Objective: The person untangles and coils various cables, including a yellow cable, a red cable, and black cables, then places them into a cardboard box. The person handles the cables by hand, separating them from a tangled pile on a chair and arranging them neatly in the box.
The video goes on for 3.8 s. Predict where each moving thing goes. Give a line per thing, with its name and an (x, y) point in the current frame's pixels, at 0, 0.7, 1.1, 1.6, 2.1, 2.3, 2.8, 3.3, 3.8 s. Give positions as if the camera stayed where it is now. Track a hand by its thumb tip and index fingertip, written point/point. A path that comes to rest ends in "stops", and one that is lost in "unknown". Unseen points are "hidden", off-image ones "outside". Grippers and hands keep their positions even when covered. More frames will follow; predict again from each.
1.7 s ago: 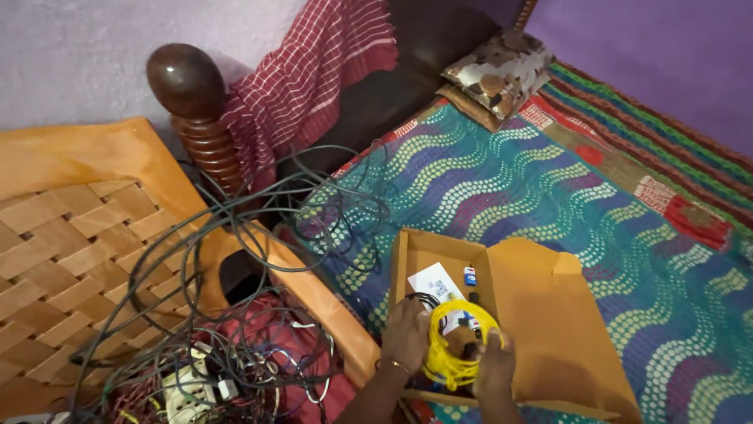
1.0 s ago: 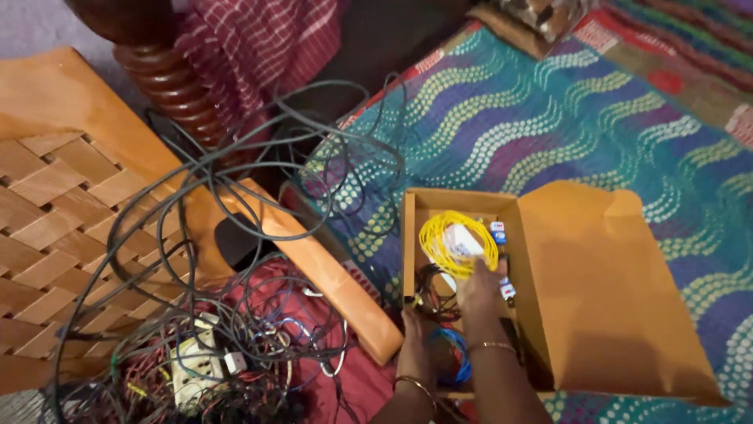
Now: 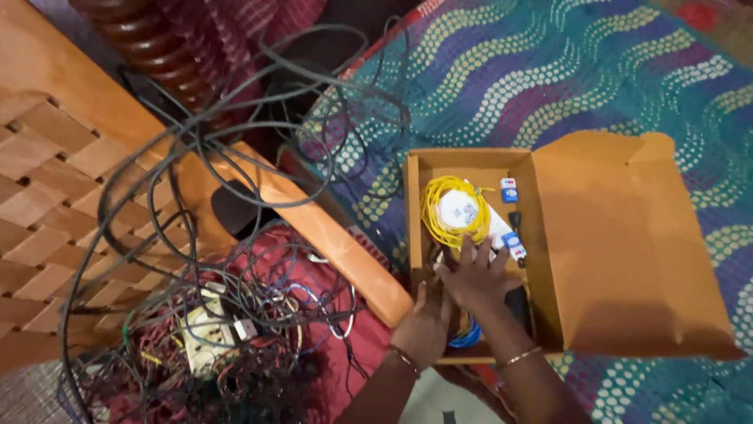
red and black twisted cable with white plug: (277, 320) (277, 320) (277, 320) (277, 320) (277, 320) (276, 345) (246, 330) (144, 373) (111, 360)
left hand: (442, 323)/(443, 291) (456, 333)/(445, 288) (431, 346)/(429, 308) (201, 421)/(182, 402) outside/(179, 406) outside/(187, 407) outside/(124, 415) outside/(13, 384) outside
right hand: (436, 268)/(470, 236) (453, 304)/(479, 280) (443, 301)/(468, 279) (321, 360)/(320, 349) (291, 337)/(292, 332) (277, 357)/(290, 347) (248, 330)/(251, 324) (122, 386)/(120, 363) outside/(204, 354)

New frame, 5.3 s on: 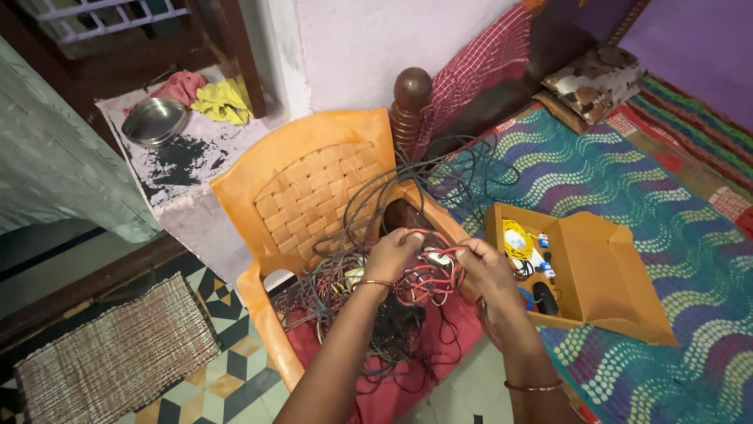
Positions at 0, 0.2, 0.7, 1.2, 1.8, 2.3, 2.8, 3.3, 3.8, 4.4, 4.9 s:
red and black twisted cable with white plug: (432, 270) (435, 278) (443, 283) (448, 280) (456, 259) (448, 269) (435, 261) (439, 258) (438, 259) (447, 265) (456, 268)
left hand: (418, 239)/(421, 245) (434, 255)/(434, 256) (432, 254)/(436, 254) (424, 274)/(424, 265) (440, 254)/(439, 246) (412, 249)/(415, 250) (371, 229)/(375, 233) (386, 220)/(380, 226) (414, 235)/(425, 218) (434, 263)/(440, 249) (446, 252)/(448, 251)
right hand: (461, 254)/(456, 253) (466, 252)/(460, 251) (495, 244)/(481, 246) (514, 243)/(512, 236) (500, 255)/(490, 255) (505, 253)/(501, 251) (552, 273)/(532, 276) (554, 277)/(552, 297) (444, 283)/(442, 269) (464, 256)/(461, 243) (471, 270)/(465, 258)

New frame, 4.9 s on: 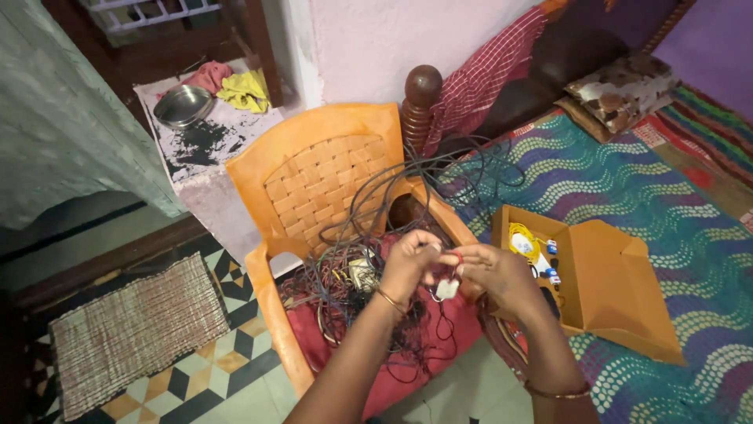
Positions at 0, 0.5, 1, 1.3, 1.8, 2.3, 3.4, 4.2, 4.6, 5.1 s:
red and black twisted cable with white plug: (448, 264) (449, 275) (414, 239) (406, 218) (453, 245) (461, 260) (491, 233) (533, 256) (513, 287) (475, 239)
left hand: (437, 246)/(439, 246) (381, 227)/(376, 217) (285, 206)/(268, 203) (378, 194)/(364, 190) (444, 244)/(428, 218) (444, 261)/(447, 224) (435, 226)/(404, 203) (427, 231)/(427, 232) (396, 227)/(400, 231) (477, 237)/(475, 236)
right hand: (458, 265)/(454, 254) (528, 254)/(523, 250) (640, 297)/(635, 303) (492, 282)/(491, 270) (476, 244)/(462, 238) (484, 267)/(466, 264) (635, 249)/(618, 231) (716, 297)/(701, 282) (669, 279)/(656, 269) (477, 250)/(473, 233)

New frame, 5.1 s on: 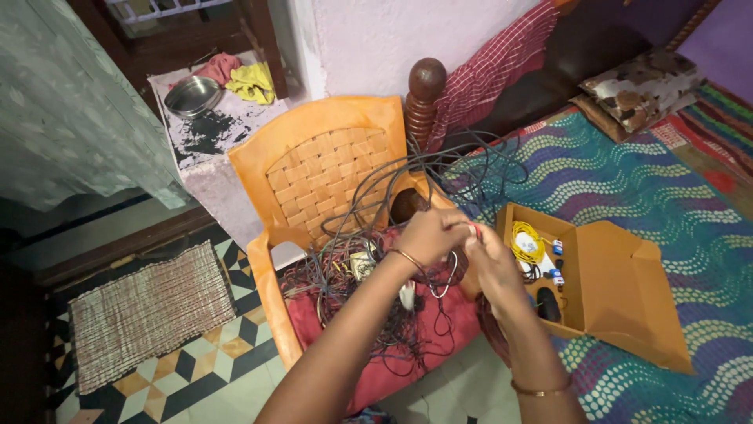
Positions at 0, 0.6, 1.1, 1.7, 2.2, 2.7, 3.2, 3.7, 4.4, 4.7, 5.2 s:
red and black twisted cable with white plug: (471, 232) (422, 218) (431, 255) (450, 250) (373, 215) (431, 265) (449, 267) (456, 282) (459, 238) (483, 270) (469, 288)
left hand: (471, 229)/(470, 229) (361, 207)/(366, 216) (441, 231)/(451, 238) (458, 249)/(461, 261) (372, 166)/(374, 178) (443, 219)/(456, 255) (441, 261)/(455, 270) (458, 244)/(472, 248) (440, 225)/(450, 215) (450, 249)/(460, 236) (479, 261)/(482, 245)
right hand: (473, 243)/(470, 227) (539, 258)/(531, 252) (426, 286)/(432, 284) (487, 244)/(479, 240) (485, 284)/(477, 281) (424, 260)/(443, 251) (500, 237)/(487, 235) (451, 286)/(448, 292) (496, 253)/(485, 260) (535, 240)/(524, 250) (515, 244)/(506, 253)

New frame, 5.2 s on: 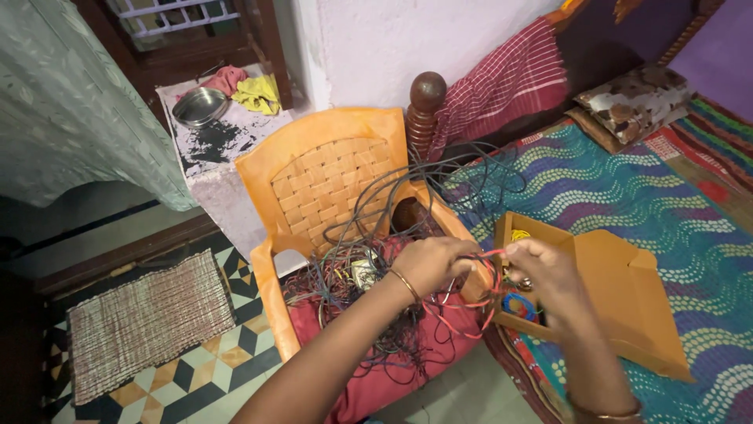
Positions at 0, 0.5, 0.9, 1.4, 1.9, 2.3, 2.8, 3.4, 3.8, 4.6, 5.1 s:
red and black twisted cable with white plug: (468, 294) (490, 294) (480, 308) (475, 297) (488, 312) (488, 308) (513, 306) (472, 286) (459, 286) (487, 301) (566, 352)
left hand: (478, 268)/(481, 252) (493, 277)/(494, 255) (479, 252)/(480, 249) (462, 254)/(466, 239) (470, 278)/(484, 260) (471, 282)/(470, 272) (503, 282)/(500, 267) (469, 254)/(468, 240) (465, 251)/(466, 238) (491, 269)/(482, 254) (543, 332)/(541, 319)
right hand: (512, 251)/(504, 260) (491, 276)/(479, 277) (498, 269)/(490, 270) (486, 273)/(478, 288) (507, 266)/(496, 282) (511, 285)/(507, 299) (519, 268)/(507, 265) (514, 264)/(502, 259) (467, 278)/(462, 287) (506, 283)/(487, 283) (584, 348)/(580, 353)

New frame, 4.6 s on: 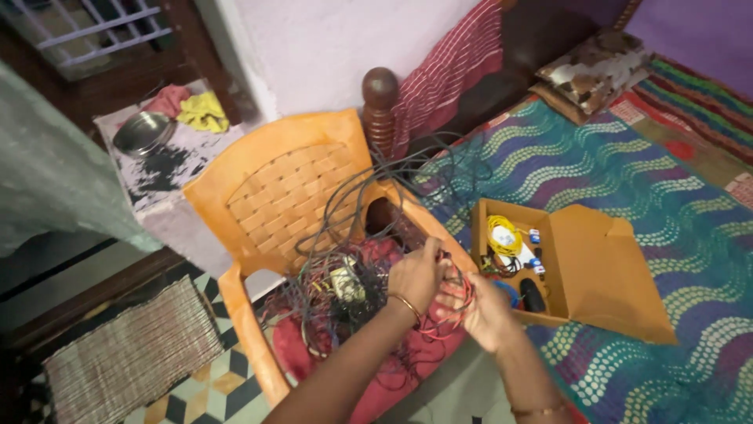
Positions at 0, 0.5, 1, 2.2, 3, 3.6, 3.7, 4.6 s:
red and black twisted cable with white plug: (449, 298) (547, 337) (567, 348) (576, 330) (526, 314) stops
tangled bundle of thin black cable: (371, 316) (371, 316) (371, 316) (371, 316) (371, 316) (356, 333) (357, 330) (373, 215)
left hand: (450, 265)/(440, 249) (521, 319)/(519, 307) (500, 328)/(500, 318) (534, 324)/(541, 300) (394, 336)/(386, 309) (340, 336)/(330, 318) (333, 332)/(322, 313) (356, 216)/(339, 190)
right hand: (470, 276)/(452, 278) (565, 331)/(561, 337) (591, 350)/(582, 357) (533, 333)/(550, 315) (423, 327)/(420, 317) (364, 339)/(373, 310) (376, 320)/(382, 310) (366, 252)/(376, 213)

